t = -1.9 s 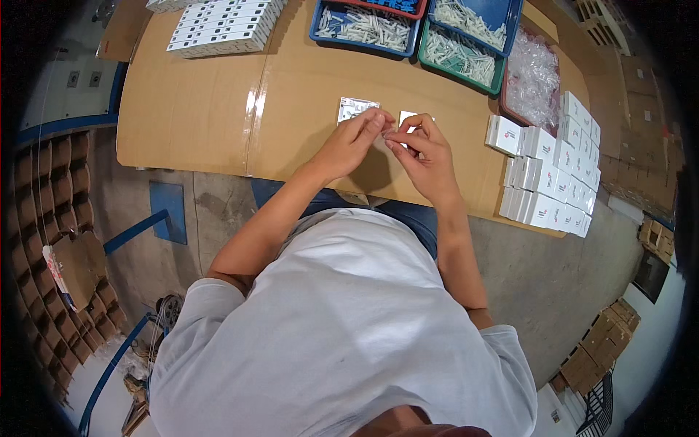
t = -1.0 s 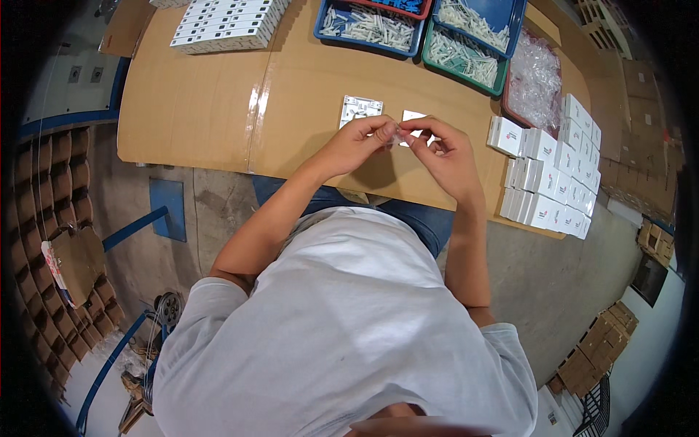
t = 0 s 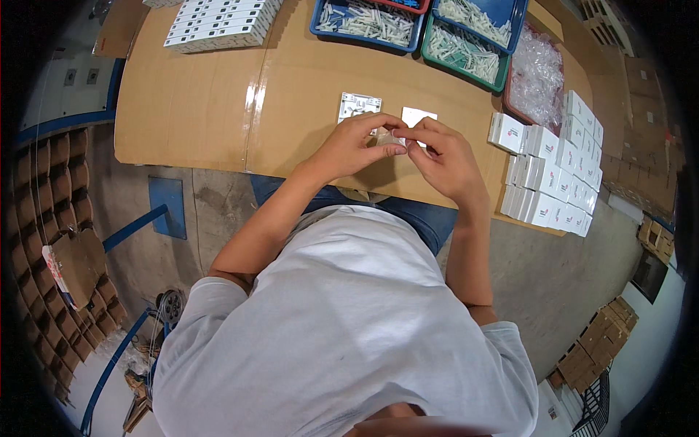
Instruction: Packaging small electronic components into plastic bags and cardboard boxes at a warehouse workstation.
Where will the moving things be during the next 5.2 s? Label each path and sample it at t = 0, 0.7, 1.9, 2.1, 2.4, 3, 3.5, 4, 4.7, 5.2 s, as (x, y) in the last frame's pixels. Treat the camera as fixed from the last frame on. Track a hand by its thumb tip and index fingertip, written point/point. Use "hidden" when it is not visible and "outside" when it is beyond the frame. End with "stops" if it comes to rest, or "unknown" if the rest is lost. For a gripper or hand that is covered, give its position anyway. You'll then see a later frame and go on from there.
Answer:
small clear plastic bag: (391, 140) (381, 137) (369, 141) (375, 142) (368, 138) (368, 111) (371, 112) (374, 116) (349, 130) (330, 131)
small white plastic piece: hidden hidden hidden (482, 7) (493, 11) (485, 47) (400, 101) hidden hidden hidden
left hand: (404, 151)/(402, 126) (388, 145)/(388, 133) (377, 147)/(376, 136) (382, 147)/(381, 137) (376, 145)/(376, 136) (378, 118)/(371, 99) (391, 122)/(384, 95) (371, 98)/(392, 105) (340, 111)/(364, 121) (324, 116)/(343, 121)
right hand: (410, 145)/(401, 135) (439, 100)/(440, 86) (483, 6)/outside (480, 3)/(481, 1) (489, 7)/(486, 4) (488, 51)/(486, 45) (412, 97)/(419, 95) (405, 96)/(405, 94) (397, 35)/(391, 30) (378, 29)/(378, 22)

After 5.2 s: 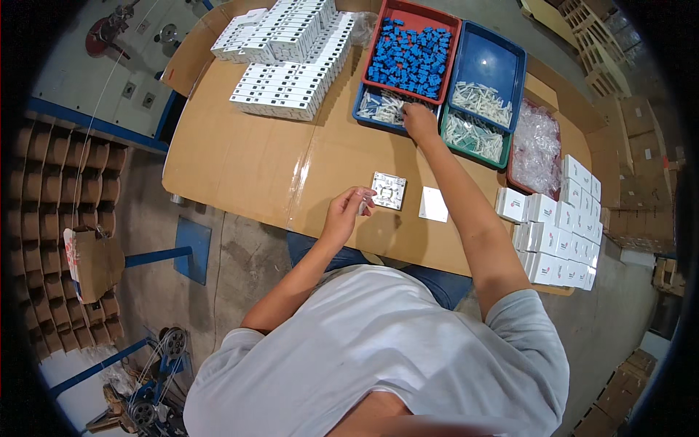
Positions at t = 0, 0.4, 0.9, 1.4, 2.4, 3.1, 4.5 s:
small clear plastic bag: (364, 202) (366, 199) (377, 189) (396, 190) (402, 186) (411, 175) (399, 179)
small white plastic piece: hidden hidden (433, 113) (415, 175) hidden hidden hidden
left hand: (360, 189)/(374, 195) (361, 186)/(375, 192) (366, 171)/(389, 184) (391, 168)/(412, 188) (384, 167)/(413, 188) (396, 179)/(402, 176) (389, 176)/(387, 169)
right hand: (404, 117)/(405, 110) (415, 113)/(414, 109) (434, 113)/(433, 113) (421, 171)/(420, 166) (418, 181)/(412, 175) (426, 173)/(422, 169) (410, 185)/(407, 181)

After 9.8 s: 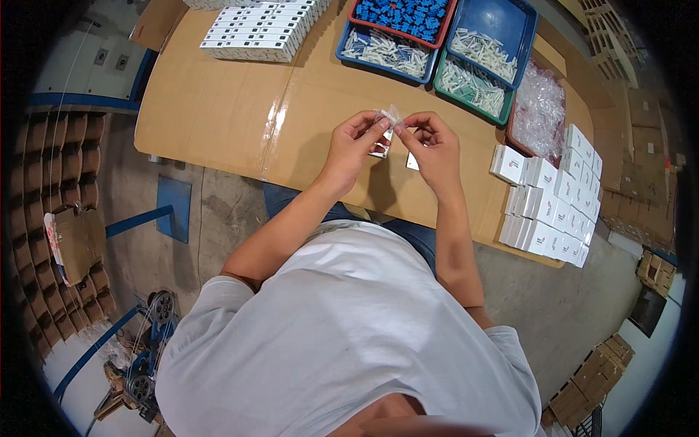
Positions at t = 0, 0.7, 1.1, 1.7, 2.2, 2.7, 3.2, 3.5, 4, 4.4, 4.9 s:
small clear plastic bag: (390, 118) (388, 121) (387, 121) (394, 119) (395, 127) (406, 124) (399, 119) (397, 119) (398, 122) (404, 123) (423, 116)
left hand: (383, 122)/(388, 121) (386, 130)/(387, 122) (384, 130)/(384, 124) (388, 131)/(390, 120) (400, 139)/(398, 133) (391, 127)/(396, 122) (388, 125)/(394, 116) (386, 122)/(391, 117) (391, 123)/(393, 116) (385, 120)/(394, 115) (399, 137)/(390, 105)
right hand: (398, 129)/(401, 123) (398, 133)/(396, 123) (395, 132)/(396, 123) (407, 125)/(406, 119) (409, 129)/(409, 123) (420, 123)/(418, 115) (410, 128)/(407, 120) (406, 127)/(404, 121) (410, 123)/(407, 119) (419, 119)/(417, 118) (433, 117)/(428, 115)

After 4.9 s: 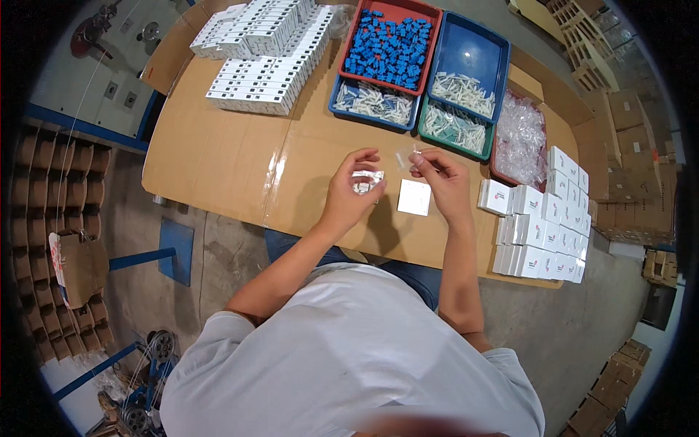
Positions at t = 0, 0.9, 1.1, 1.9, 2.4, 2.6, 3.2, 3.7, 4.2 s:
small clear plastic bag: (407, 161) (398, 181) (394, 187) (389, 188) (377, 203) (381, 208) (377, 205) (379, 195) (391, 177)
small white plastic piece: hidden hidden hidden hidden hidden hidden (476, 129) (478, 139) (433, 156)
left hand: (387, 182)/(378, 153) (396, 178)/(405, 185) (394, 183)/(403, 192) (387, 178)/(399, 191) (377, 188)/(389, 197) (380, 194)/(392, 202) (377, 190)/(390, 201) (373, 173)/(396, 192) (381, 151)/(417, 174)
right hand: (417, 161)/(412, 159) (405, 176)/(406, 173) (406, 180)/(404, 178) (405, 178)/(401, 173) (477, 148)/(479, 144) (481, 140)/(482, 138) (475, 130)/(478, 133) (481, 141)/(483, 140) (442, 159)/(440, 149)

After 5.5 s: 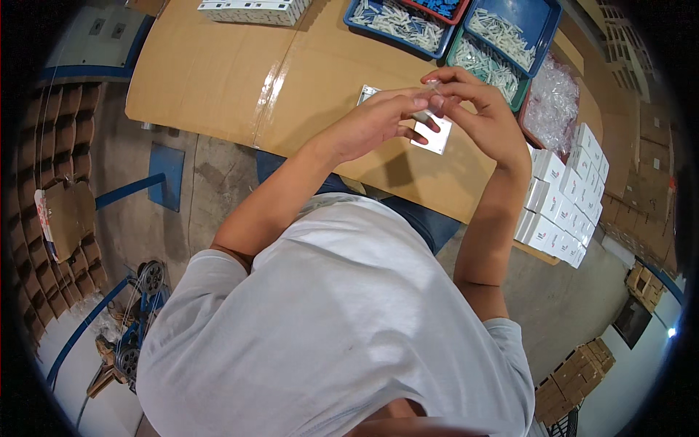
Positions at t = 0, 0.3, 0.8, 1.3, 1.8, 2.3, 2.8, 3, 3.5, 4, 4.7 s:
small clear plastic bag: (428, 104) (435, 100) (435, 90) (426, 93) (399, 90) (373, 118) (362, 114) (361, 112) (368, 109) (364, 103) (407, 105)
small white plastic piece: hidden hidden hidden hidden hidden hidden hidden hidden (507, 26) (505, 31) (428, 88)
left hand: (419, 91)/(442, 104) (422, 104)/(426, 107) (423, 97)/(429, 67) (442, 110)/(438, 72) (405, 100)/(402, 74) (382, 126)/(382, 108) (374, 119)/(374, 101) (373, 118)/(373, 100) (377, 117)/(377, 98) (378, 110)/(375, 87) (399, 92)/(413, 92)
right hand: (436, 104)/(428, 94) (446, 94)/(444, 85) (450, 93)/(449, 82) (441, 105)/(442, 87) (424, 92)/(418, 79) (496, 31)/(496, 33) (486, 26)/(492, 30) (493, 25)/(497, 29) (513, 23)/(508, 22) (513, 35)/(508, 33) (440, 92)/(439, 85)

